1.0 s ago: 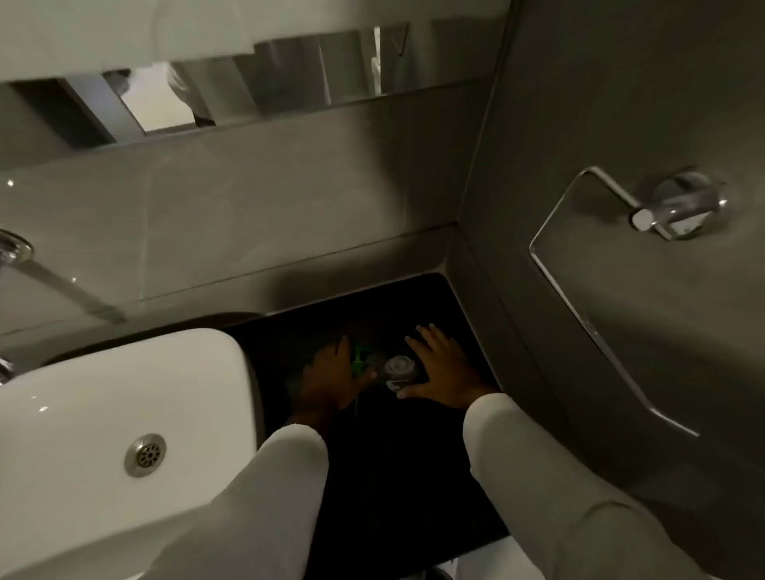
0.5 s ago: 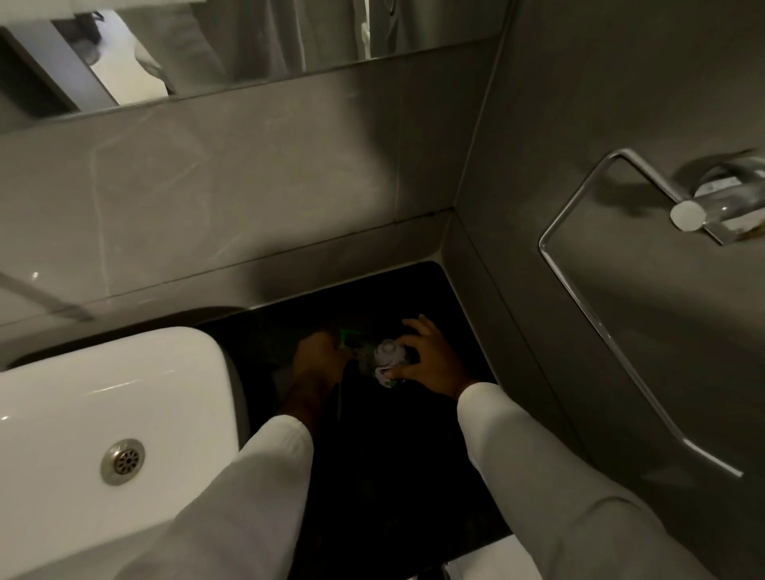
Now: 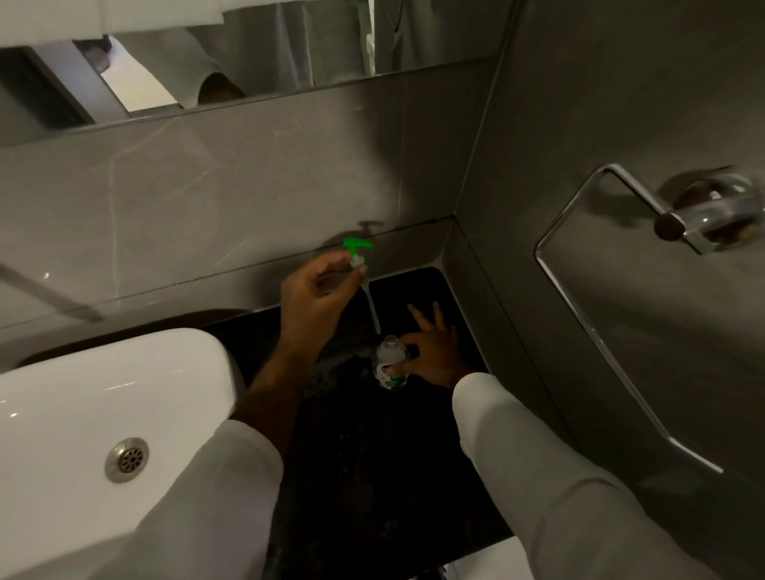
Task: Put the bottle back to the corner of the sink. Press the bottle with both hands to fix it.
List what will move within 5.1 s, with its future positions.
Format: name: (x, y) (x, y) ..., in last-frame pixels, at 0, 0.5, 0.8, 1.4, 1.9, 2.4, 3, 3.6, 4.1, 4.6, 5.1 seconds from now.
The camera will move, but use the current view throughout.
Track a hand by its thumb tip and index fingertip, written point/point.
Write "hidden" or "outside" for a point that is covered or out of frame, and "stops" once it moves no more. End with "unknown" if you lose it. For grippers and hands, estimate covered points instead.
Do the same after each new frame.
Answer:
green pump cap with dip tube: (357, 257) (384, 296) (390, 336) (390, 335) (380, 336) (393, 332) (387, 335) (382, 334) (389, 340) (387, 343) (395, 364)
left hand: (361, 272)/(358, 258) (384, 312)/(380, 300) (391, 346)/(390, 333) (403, 350)/(390, 318) (398, 349)/(378, 328) (388, 348)/(372, 314) (400, 352)/(382, 331) (395, 346)/(386, 349) (396, 358)/(392, 344) (390, 326)/(384, 320) (399, 353)/(396, 348)

